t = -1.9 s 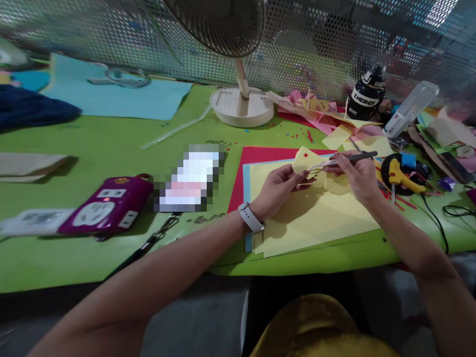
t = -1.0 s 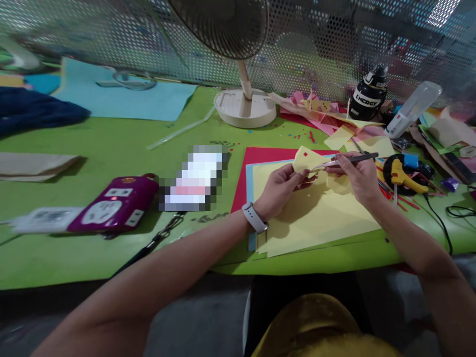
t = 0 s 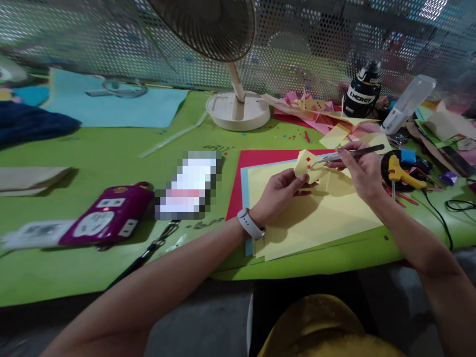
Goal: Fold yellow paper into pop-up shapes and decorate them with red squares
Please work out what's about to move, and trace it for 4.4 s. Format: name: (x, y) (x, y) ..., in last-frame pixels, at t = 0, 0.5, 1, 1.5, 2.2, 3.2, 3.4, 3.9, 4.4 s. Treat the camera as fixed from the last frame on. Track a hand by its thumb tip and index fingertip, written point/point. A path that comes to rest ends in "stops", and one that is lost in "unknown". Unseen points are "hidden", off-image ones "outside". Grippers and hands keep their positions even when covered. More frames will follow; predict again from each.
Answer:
metal tweezers: (348, 155) (349, 155) (348, 158) (348, 158) (349, 155) (357, 150) (343, 156) (331, 168) (331, 168)
right hand: (337, 148)/(342, 150) (336, 150)/(344, 150) (334, 154)/(342, 153) (335, 154)/(342, 153) (337, 151)/(345, 150) (348, 147)/(346, 140) (334, 156)/(326, 146) (321, 167)/(318, 171) (321, 168)/(317, 172)

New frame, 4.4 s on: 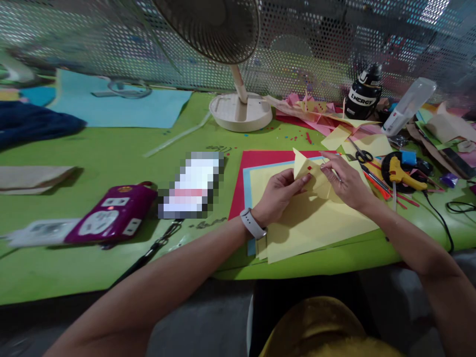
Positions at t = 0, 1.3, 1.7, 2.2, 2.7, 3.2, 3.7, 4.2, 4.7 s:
folded yellow paper shape: (315, 173) (315, 170) (318, 171) (320, 168) (320, 167) (320, 167) (317, 163) (311, 160) (311, 160)
metal tweezers: (332, 170) (348, 151) (333, 153) stops
yellow hot glue gun: (400, 175) (400, 175) (400, 175) (399, 173) (398, 172) (399, 172) (390, 144) (338, 176) (338, 178)
small red paper square: (308, 174) (307, 170) (307, 170) (306, 161) stops
right hand: (323, 170)/(318, 173) (346, 147)/(340, 150) (342, 166)/(328, 168) (398, 182)/(398, 167) (401, 182)/(401, 175) (400, 179)/(404, 171) (371, 147)/(372, 152) (325, 188)/(329, 185) (325, 188)/(326, 181)

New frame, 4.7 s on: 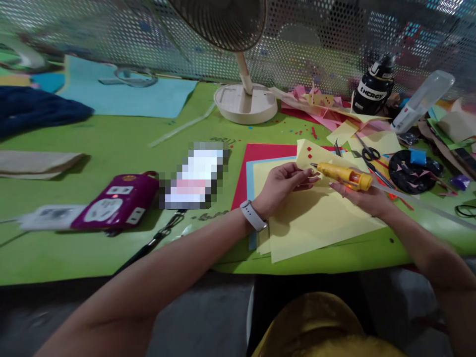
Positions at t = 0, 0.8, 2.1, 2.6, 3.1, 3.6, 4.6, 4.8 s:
folded yellow paper shape: (316, 156) (318, 156) (317, 156) (321, 161) (319, 162) (309, 143) (313, 152) (314, 154)
metal tweezers: (338, 149) (338, 149) (338, 149) (338, 149) (338, 149) (338, 149) (340, 143) (329, 141)
yellow hot glue gun: (344, 176) (344, 175) (343, 176) (369, 160) (410, 172) (414, 173) stops
small red paper square: (310, 156) (311, 156) (310, 157) (310, 157) (308, 156) (293, 142) (299, 152) (301, 154)
left hand: (315, 170)/(307, 174) (317, 172)/(307, 175) (317, 172)/(306, 176) (317, 172)/(308, 176) (315, 171)/(310, 171) (301, 156)/(296, 158) (309, 164)/(305, 169) (310, 165)/(306, 170)
right hand: (329, 185)/(331, 178) (329, 184)/(332, 182) (329, 185)/(334, 187) (361, 166)/(364, 164) (406, 183)/(411, 168) (357, 167)/(362, 169) (356, 131)/(356, 131) (349, 136)/(351, 139)

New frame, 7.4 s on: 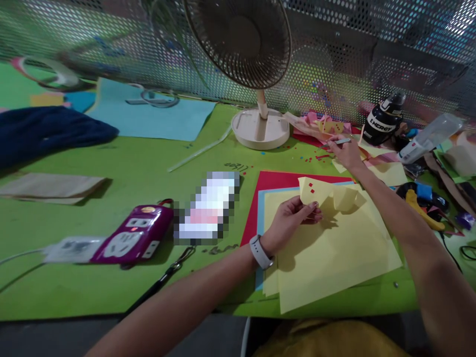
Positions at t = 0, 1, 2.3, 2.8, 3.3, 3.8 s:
metal tweezers: (338, 143) (334, 148) (329, 152) (334, 148) (330, 155) (328, 156)
right hand: (327, 140)/(326, 143) (323, 147)/(323, 148) (319, 151)/(320, 151) (324, 147)/(326, 149) (320, 155)/(321, 154) (319, 156)/(319, 155)

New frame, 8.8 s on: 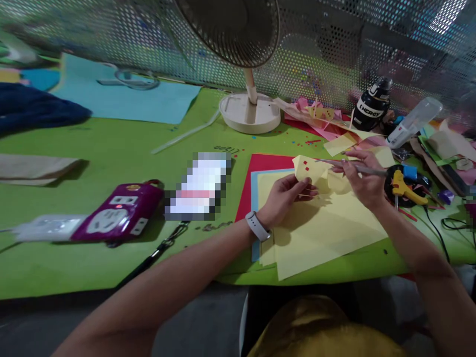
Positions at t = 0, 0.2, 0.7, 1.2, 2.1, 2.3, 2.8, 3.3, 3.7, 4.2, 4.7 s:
folded yellow paper shape: (315, 172) (314, 169) (317, 171) (317, 173) (317, 174) (317, 174) (316, 174) (316, 174) (318, 175) (323, 177) (323, 179)
metal tweezers: (353, 167) (348, 188) (337, 205) (338, 211) (338, 212) (338, 211) (337, 212) (337, 211) (360, 174) (349, 173) (349, 176)
small red paper square: (306, 169) (307, 168) (310, 170) (310, 172) (312, 174) (312, 174) (312, 173) (311, 172) (312, 174) (318, 176) (317, 178)
small red paper square: (315, 160) (313, 172) (312, 177) (313, 180) (313, 181) (313, 181) (313, 180) (313, 180) (313, 180) (316, 181) (315, 184)
left hand: (314, 178)/(311, 183) (315, 179)/(311, 184) (317, 183)/(313, 186) (315, 183)/(310, 188) (315, 186)/(311, 189) (315, 185)/(311, 189) (315, 184)/(311, 188) (315, 184)/(311, 189) (316, 186)/(312, 190) (320, 190)/(315, 190) (321, 188)/(312, 191)
right hand: (342, 160)/(342, 154) (334, 185)/(330, 177) (327, 201)/(319, 202) (332, 214)/(324, 210) (332, 213)/(325, 208) (332, 212)/(325, 207) (331, 213)/(324, 209) (331, 213)/(324, 210) (341, 180)/(337, 168) (332, 181)/(331, 168) (331, 182)/(330, 170)

